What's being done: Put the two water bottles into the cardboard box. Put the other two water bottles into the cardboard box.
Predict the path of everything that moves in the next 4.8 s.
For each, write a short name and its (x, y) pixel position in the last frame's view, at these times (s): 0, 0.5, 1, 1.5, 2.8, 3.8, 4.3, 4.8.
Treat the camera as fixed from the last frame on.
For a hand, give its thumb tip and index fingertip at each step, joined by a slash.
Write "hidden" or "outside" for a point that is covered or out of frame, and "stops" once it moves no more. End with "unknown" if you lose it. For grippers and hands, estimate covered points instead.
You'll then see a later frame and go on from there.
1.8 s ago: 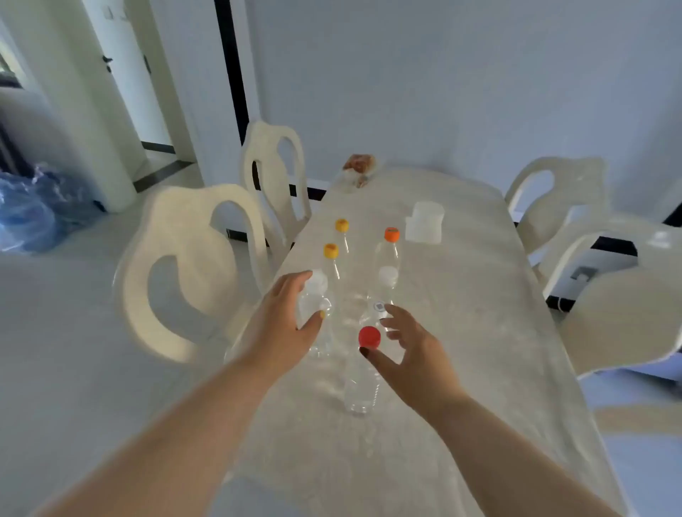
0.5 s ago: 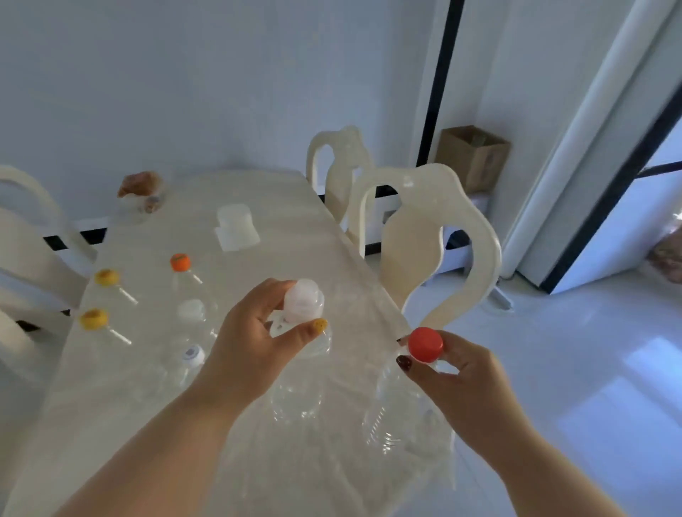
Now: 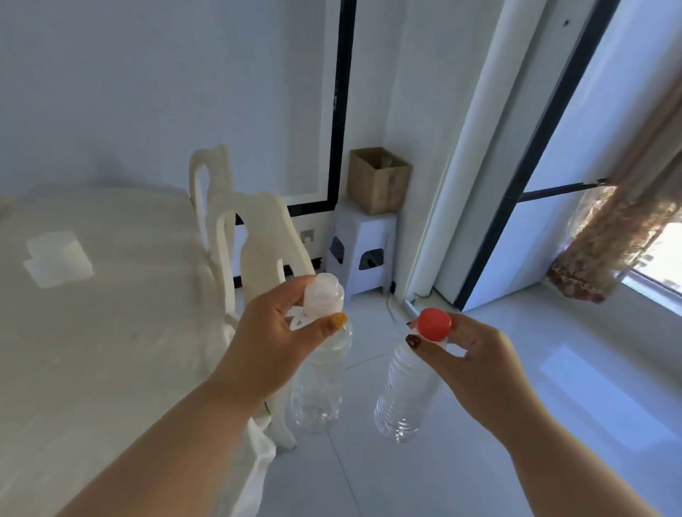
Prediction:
clear bottle with translucent cap: (319, 360) (440, 230) (437, 155) (417, 124) (372, 152) (367, 158) stops
ribbed bottle with red cap: (410, 381) (477, 264) (458, 183) (433, 143) (379, 174) (375, 181) stops
left hand: (346, 320)/(338, 290) (454, 209)/(445, 196) (446, 143)/(437, 138) (419, 116)/(414, 109) (374, 151)/(371, 148) (366, 156)/(365, 151) (364, 106)/(357, 97) (366, 83)/(349, 61)
right hand: (409, 344)/(410, 330) (482, 229)/(482, 227) (462, 153)/(461, 153) (435, 118)/(435, 119) (380, 154)/(379, 153) (378, 157)/(378, 153) (379, 102)/(381, 93) (384, 81)/(392, 65)

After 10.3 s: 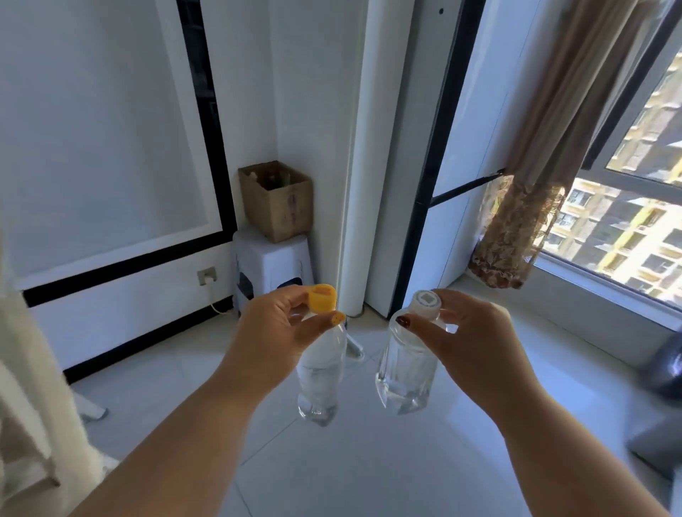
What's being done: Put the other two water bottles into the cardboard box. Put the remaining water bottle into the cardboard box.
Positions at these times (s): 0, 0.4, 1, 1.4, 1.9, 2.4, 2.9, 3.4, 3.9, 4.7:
clear bottle with yellow cap: (321, 359) (321, 226) (282, 144) (266, 118) (263, 153) (265, 183) stops
squarish bottle with printed white cap: (409, 355) (373, 225) (312, 149) (291, 126) (282, 164) (283, 194) (283, 201) (280, 189) (271, 127) hidden
left hand: (342, 317)/(340, 299) (332, 197)/(327, 193) (285, 127)/(283, 127) (268, 106)/(265, 105) (267, 150)/(265, 146) (266, 178)/(265, 178) (263, 182)/(262, 182) (264, 176)/(259, 167) (244, 118)/(238, 112) (205, 83)/(230, 76)
right hand: (403, 318)/(409, 308) (364, 199)/(369, 200) (306, 131)/(310, 134) (287, 111)/(290, 114) (277, 154)/(278, 154) (281, 182)/(282, 185) (284, 189)/(284, 191) (275, 175)/(274, 173) (274, 104)/(273, 105) (311, 83)/(297, 76)

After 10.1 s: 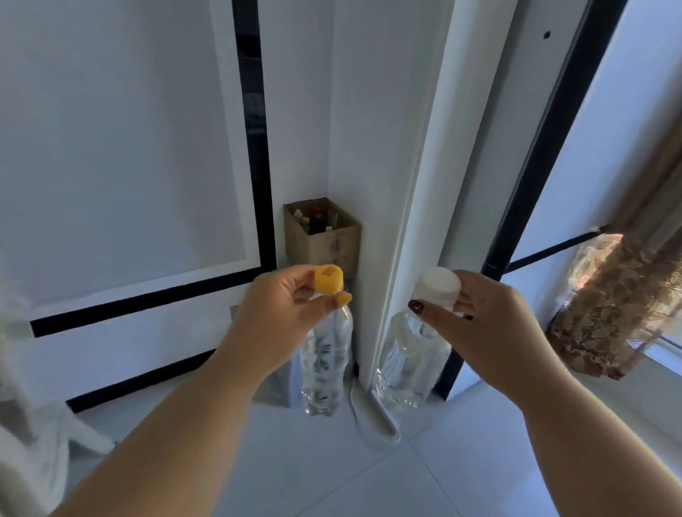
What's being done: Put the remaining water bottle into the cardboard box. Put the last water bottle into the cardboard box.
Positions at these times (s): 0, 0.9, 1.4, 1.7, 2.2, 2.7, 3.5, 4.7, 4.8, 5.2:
clear bottle with yellow cap: (326, 344) (315, 163) (313, 188) (314, 213) (316, 230) (316, 231) (315, 225) hidden hidden hidden
clear bottle with wide white cap: (417, 343) (342, 164) (332, 192) (333, 214) (335, 226) (334, 228) (334, 217) hidden hidden hidden
left hand: (349, 301)/(345, 278) (321, 147)/(318, 144) (318, 182)/(316, 178) (319, 209)/(316, 207) (316, 224)/(315, 229) (317, 230)/(315, 230) (319, 218)/(315, 209) (157, 131)/(217, 117) (157, 137)/(206, 127) unknown
right hand: (411, 309)/(420, 287) (341, 156)/(345, 153) (329, 192)/(332, 187) (332, 215)/(334, 214) (337, 229)/(337, 229) (337, 229)/(338, 232) (325, 214)/(324, 209) (342, 113)/(309, 108) (348, 121)/(312, 116) (32, 411)/(78, 174)

